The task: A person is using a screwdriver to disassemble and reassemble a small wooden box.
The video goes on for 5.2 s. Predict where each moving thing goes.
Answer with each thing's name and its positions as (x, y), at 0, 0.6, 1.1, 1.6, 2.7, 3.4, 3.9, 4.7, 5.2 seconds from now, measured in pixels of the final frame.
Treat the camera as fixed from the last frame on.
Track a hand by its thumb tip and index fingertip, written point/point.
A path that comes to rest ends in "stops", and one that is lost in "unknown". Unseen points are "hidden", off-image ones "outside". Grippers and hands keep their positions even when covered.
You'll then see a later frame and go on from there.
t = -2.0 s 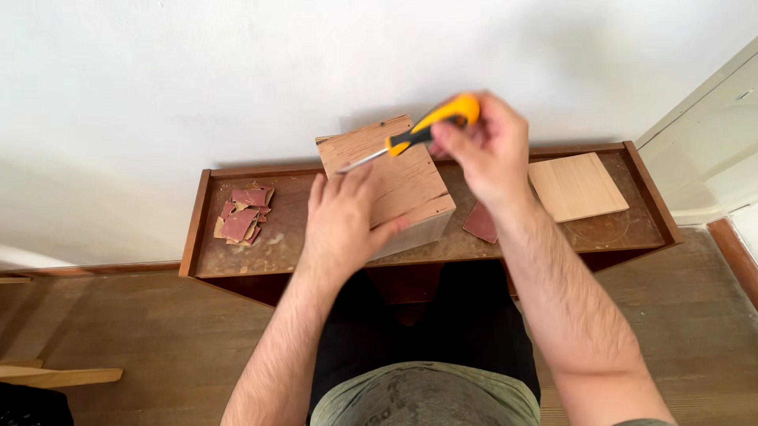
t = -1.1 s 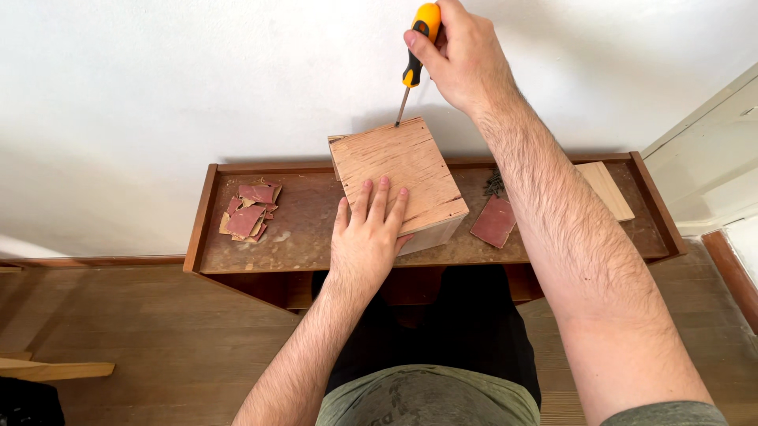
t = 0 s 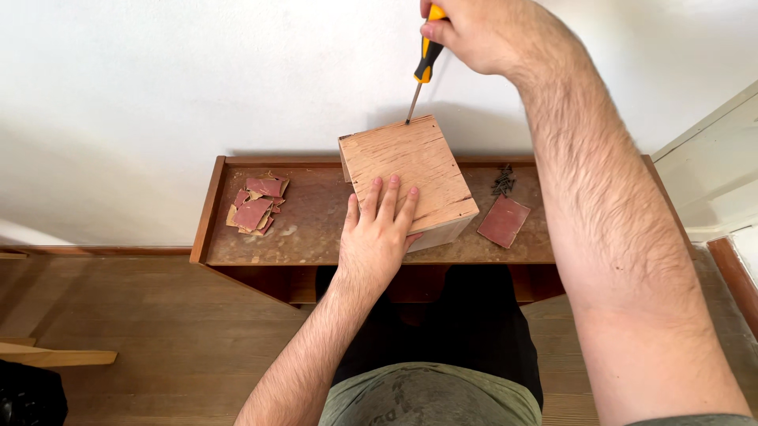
left hand: (419, 232)/(413, 190) (418, 231)/(412, 191) (294, 180)/(300, 172) (374, 157)/(354, 123) (423, 192)/(374, 142) stops
right hand: (427, 31)/(432, 31) (431, 43)/(424, 33) (433, 49)/(445, 38) (434, 35)/(435, 12) (417, 45)/(418, 44) (419, 53)/(406, 26) (397, 26)/(442, 21) (428, 40)/(408, 12) (406, 27)/(425, 19)

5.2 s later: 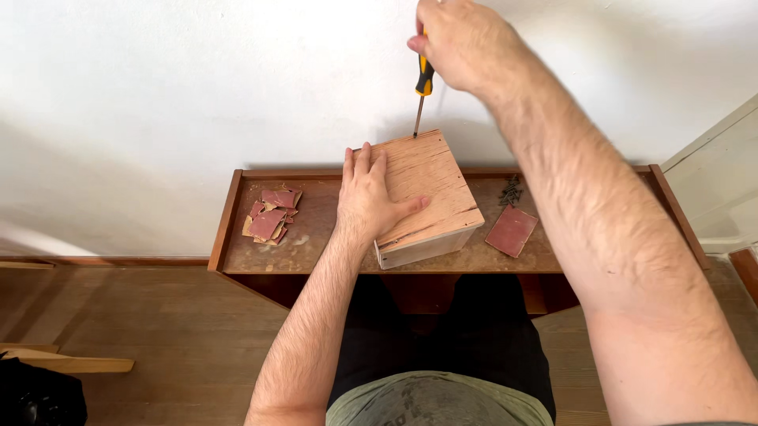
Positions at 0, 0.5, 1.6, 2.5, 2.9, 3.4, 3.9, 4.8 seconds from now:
yellow and black screwdriver: (425, 75) (430, 90) (428, 75) (429, 78) (426, 75) stops
right hand: (411, 44)/(428, 37) (399, 39)/(455, 38) (429, 55)/(423, 35) (395, 48)/(428, 2) (416, 58)/(439, 49) (416, 49)/(427, 34) (411, 46)/(441, 29) (423, 48)/(420, 19)

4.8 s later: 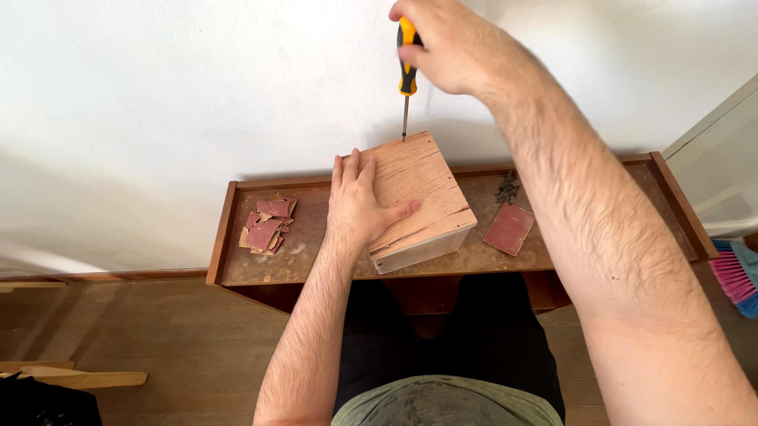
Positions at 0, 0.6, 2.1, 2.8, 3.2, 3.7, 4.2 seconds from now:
right hand: (402, 51)/(396, 21) (403, 52)/(399, 21) (384, 42)/(427, 32) (398, 38)/(428, 38) (413, 46)/(400, 17) (430, 47)/(406, 22) (395, 35)/(437, 29)

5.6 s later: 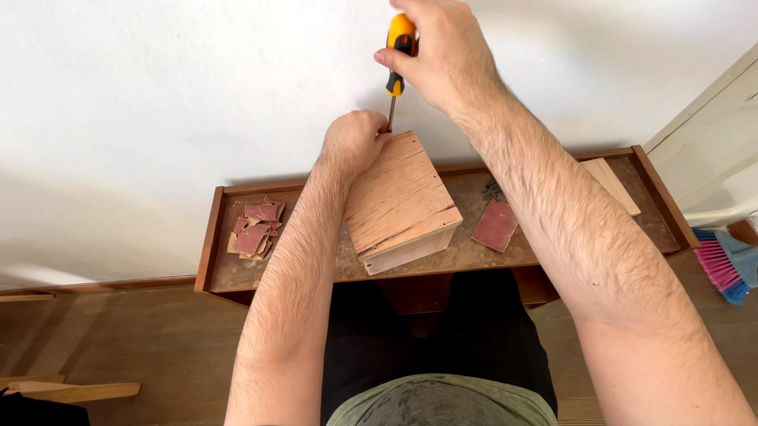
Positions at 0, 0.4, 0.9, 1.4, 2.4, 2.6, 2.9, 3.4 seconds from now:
yellow and black screwdriver: (397, 71) (387, 56) (450, 129) (504, 191) (503, 242) (451, 275) (348, 264) (332, 223)
small dark screw: (388, 131) (387, 127) (423, 141) hidden hidden hidden hidden hidden
left hand: (388, 135)/(381, 136) (391, 129)/(379, 133) (417, 139)/(413, 143) (466, 219)/(452, 198) (372, 236)/(357, 244) (463, 309)/(445, 258) (384, 261)/(367, 266) (354, 222)/(343, 237)
right hand: (378, 57)/(392, 14) (389, 37)/(384, 13) (425, 146)/(432, 119) (485, 206)/(489, 202) (489, 205)/(478, 195) (456, 253)/(451, 250) (455, 200)/(452, 188) (430, 188)/(439, 197)

